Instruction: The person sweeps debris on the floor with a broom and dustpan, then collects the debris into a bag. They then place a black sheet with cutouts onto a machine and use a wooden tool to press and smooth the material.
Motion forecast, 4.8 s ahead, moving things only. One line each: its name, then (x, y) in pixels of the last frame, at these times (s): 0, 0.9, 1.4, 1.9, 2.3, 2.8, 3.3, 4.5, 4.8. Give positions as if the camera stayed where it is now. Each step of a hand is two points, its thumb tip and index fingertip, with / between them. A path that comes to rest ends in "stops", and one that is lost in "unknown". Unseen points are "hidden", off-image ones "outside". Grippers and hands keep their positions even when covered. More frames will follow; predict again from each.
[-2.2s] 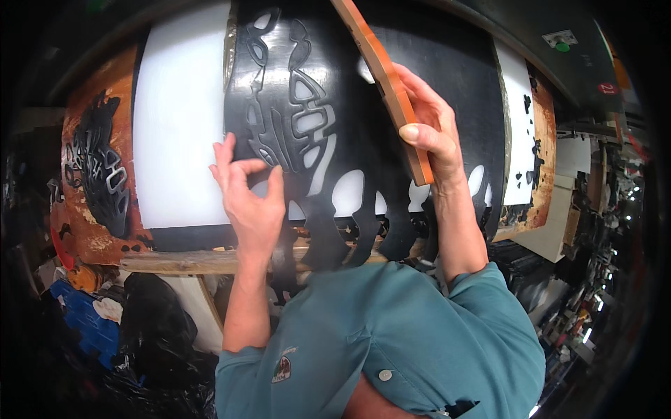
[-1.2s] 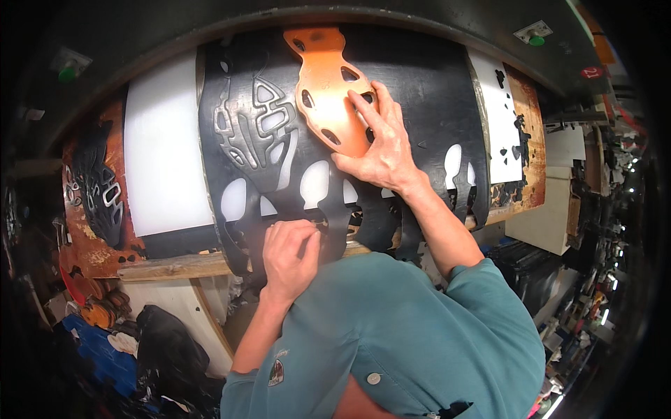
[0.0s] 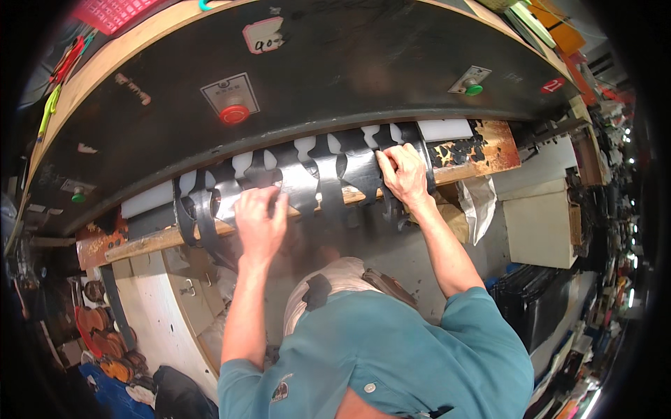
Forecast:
orange wooden cutting die: (284, 137) (284, 137) (302, 160) (347, 164) (363, 158) (450, 169) (438, 175) (362, 165) (359, 172)
large black sheet with cutouts: (299, 178) (294, 196) (330, 213) stops
sliding wooden tray with white cutting board: (152, 215) (154, 231) (175, 244) stops
left hand: (280, 197)/(273, 190) (305, 244)/(296, 238) (275, 241)/(266, 221) (343, 248)/(317, 225) (315, 251)/(308, 268) (385, 229)/(370, 198) (369, 260)/(370, 237) (331, 225)/(326, 204) (329, 224)/(325, 206)
right hand: (383, 152)/(390, 156) (402, 171)/(403, 170) (295, 245)/(302, 189) (348, 233)/(342, 177) (382, 206)/(357, 169) (480, 221)/(454, 172) (453, 230)/(443, 181) (376, 230)/(376, 186) (371, 230)/(371, 184)

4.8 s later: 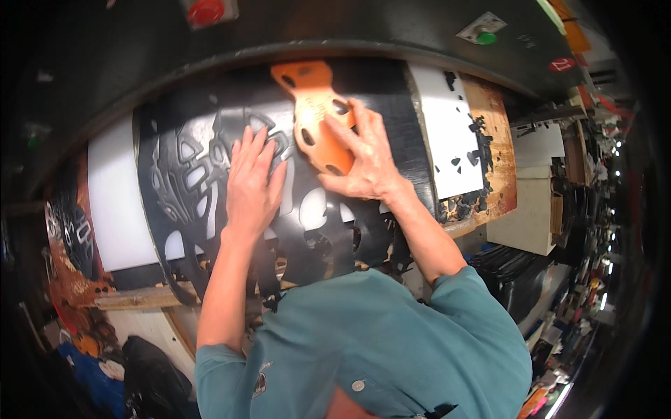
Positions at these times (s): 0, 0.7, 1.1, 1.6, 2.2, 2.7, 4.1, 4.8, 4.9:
orange wooden cutting die: (320, 113) (329, 148) (329, 148) (329, 148) (329, 148) (336, 195) (447, 214) (415, 213) (417, 212)
large black sheet with cutouts: (294, 173) (281, 192) (329, 193) (329, 187) (313, 224) (333, 274) stops
sliding wooden tray with white cutting board: (117, 199) (118, 233) (126, 274) (128, 277) (146, 289) (155, 303) stops
left hand: (278, 163)/(273, 142) (296, 245)/(291, 253) (318, 213)/(311, 217) (348, 217)/(345, 216) (358, 272)/(355, 272) (329, 279)/(323, 262) (380, 296)/(374, 283) (365, 296)/(359, 277) (352, 311)/(352, 299)
right hand: (327, 173)/(327, 119) (420, 139)/(427, 127) (463, 159)/(460, 161) (432, 179)/(436, 178) (445, 211)/(447, 205) (349, 282)/(365, 231) (448, 278)/(460, 225) (423, 272)/(450, 223) (421, 279)/(451, 236)

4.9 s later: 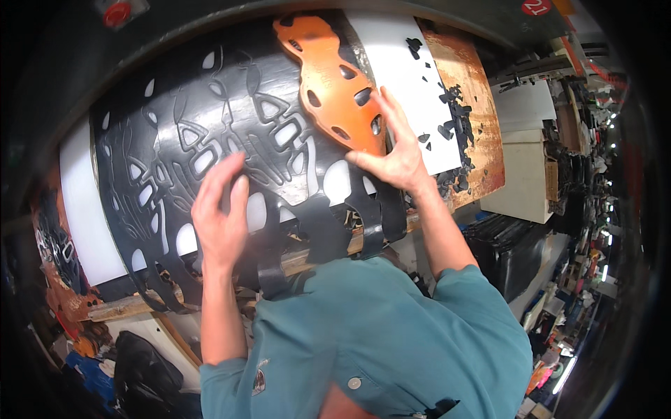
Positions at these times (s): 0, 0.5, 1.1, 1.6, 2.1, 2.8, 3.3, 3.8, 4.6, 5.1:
orange wooden cutting die: (333, 82) (323, 100) (316, 111) (323, 110) (343, 137) (343, 137) (343, 137) (343, 137) (393, 214) (414, 210)
large black sheet with cutouts: (241, 147) (234, 171) (225, 182) (245, 187) (255, 191) (272, 191) (249, 184) (244, 257) (283, 302) (283, 302)
sliding wooden tray with white cutting board: (88, 209) (88, 227) (87, 234) (89, 235) (97, 248) (96, 274) (97, 272) (117, 300) (138, 324) (138, 324)
left hand: (245, 183)/(241, 161) (273, 235)/(275, 231) (266, 242)/(266, 237) (270, 251)/(271, 247) (277, 238)/(277, 244) (269, 200)/(258, 214) (278, 204)/(265, 212) (319, 295)/(310, 298) (335, 248)/(325, 225) (385, 277)/(375, 279)
right hand: (349, 155)/(373, 92) (334, 158)/(351, 115) (337, 175)/(356, 135) (354, 170)/(367, 126) (417, 121)/(421, 106) (397, 152)/(398, 153) (398, 156)/(398, 155) (399, 214)/(416, 185) (405, 280)/(404, 216) (433, 268)/(415, 217)

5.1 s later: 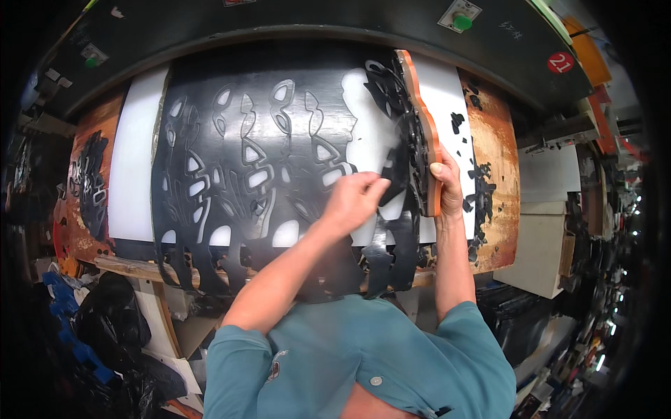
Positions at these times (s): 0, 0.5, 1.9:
orange wooden cutting die: (419, 131) (441, 156) (432, 165)
black cut-out patterned piece: (396, 131) (350, 155) (318, 164)
left hand: (385, 183)/(375, 193) (331, 186)/(333, 191) (322, 203)/(327, 206)
right hand: (433, 168)/(420, 135) (427, 205)/(453, 172) (450, 115)/(442, 126)

